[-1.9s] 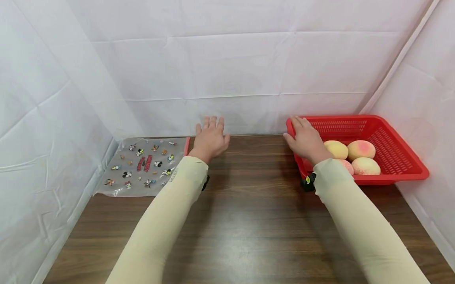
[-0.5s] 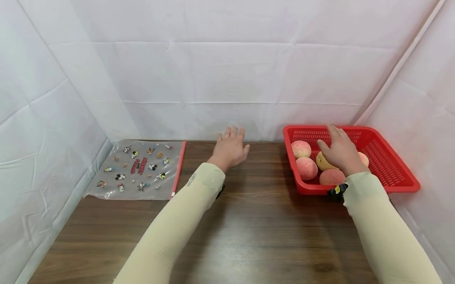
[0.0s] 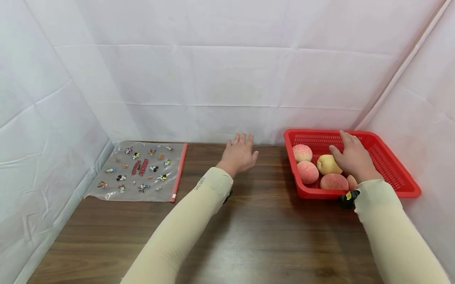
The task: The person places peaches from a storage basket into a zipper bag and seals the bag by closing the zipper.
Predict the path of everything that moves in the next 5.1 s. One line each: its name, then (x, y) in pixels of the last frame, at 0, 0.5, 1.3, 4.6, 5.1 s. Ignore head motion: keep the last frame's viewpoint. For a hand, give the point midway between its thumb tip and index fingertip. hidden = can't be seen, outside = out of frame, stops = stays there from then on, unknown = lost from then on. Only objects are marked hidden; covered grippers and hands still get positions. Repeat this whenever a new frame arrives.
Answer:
left hand: (249, 143) (253, 146) (260, 151) (291, 165) (286, 166)
right hand: (324, 138) (336, 141) (355, 148) (391, 167) (390, 167)

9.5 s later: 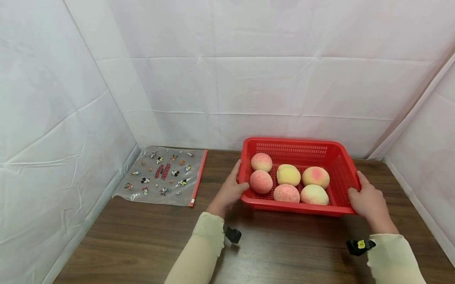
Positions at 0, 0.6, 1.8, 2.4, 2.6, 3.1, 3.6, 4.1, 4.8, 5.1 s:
red plastic basket of peaches: (300, 175) (295, 176) (290, 176) stops
left hand: (240, 169) (236, 170) (228, 170) (228, 170) (227, 170) (228, 171) (228, 170) (226, 167) (210, 161) (206, 160)
right hand: (344, 178) (340, 177) (334, 179) (336, 183) (337, 183) (339, 185) stops

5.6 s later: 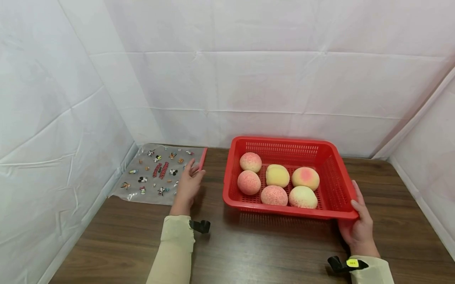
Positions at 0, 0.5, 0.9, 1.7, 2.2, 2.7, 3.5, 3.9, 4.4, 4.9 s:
left hand: (197, 163) (193, 166) (194, 172) (195, 180) (190, 180) (188, 178) (184, 174) (185, 173) (183, 171) (183, 170)
right hand: (341, 187) (342, 187) (342, 187) (342, 186) (342, 187) (341, 188) (353, 187) (338, 186) (316, 180) (298, 179)

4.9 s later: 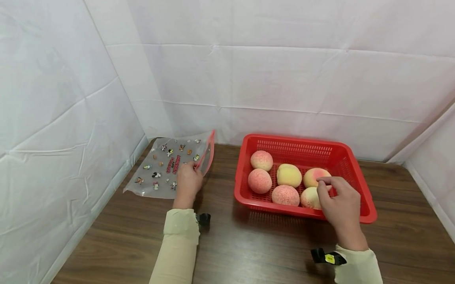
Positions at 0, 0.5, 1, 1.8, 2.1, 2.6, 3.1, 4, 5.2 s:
clear cartoon-print zipper bag: (174, 167) (175, 167) (177, 168) (181, 169) (183, 170) (186, 171) (188, 171) (195, 175) (199, 176)
left hand: (195, 166) (197, 165) (197, 165) (202, 163) (204, 163) (206, 163) (208, 164) (218, 167) (221, 168)
right hand: (311, 179) (300, 177) (287, 175) (271, 174) (265, 174) (257, 173) (245, 173) (234, 171) (226, 167)

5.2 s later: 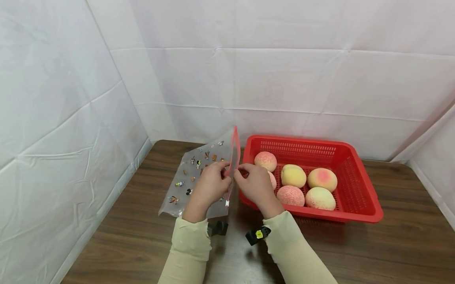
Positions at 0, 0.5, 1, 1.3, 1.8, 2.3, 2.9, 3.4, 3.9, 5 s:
clear cartoon-print zipper bag: (203, 177) (207, 174) (208, 177) (208, 175) (213, 169) (211, 169) (211, 167) (214, 167) (211, 169) (205, 178)
left hand: (225, 169) (221, 169) (224, 167) (217, 163) (201, 158) (187, 156) (181, 157) (191, 156) (182, 156) (194, 153)

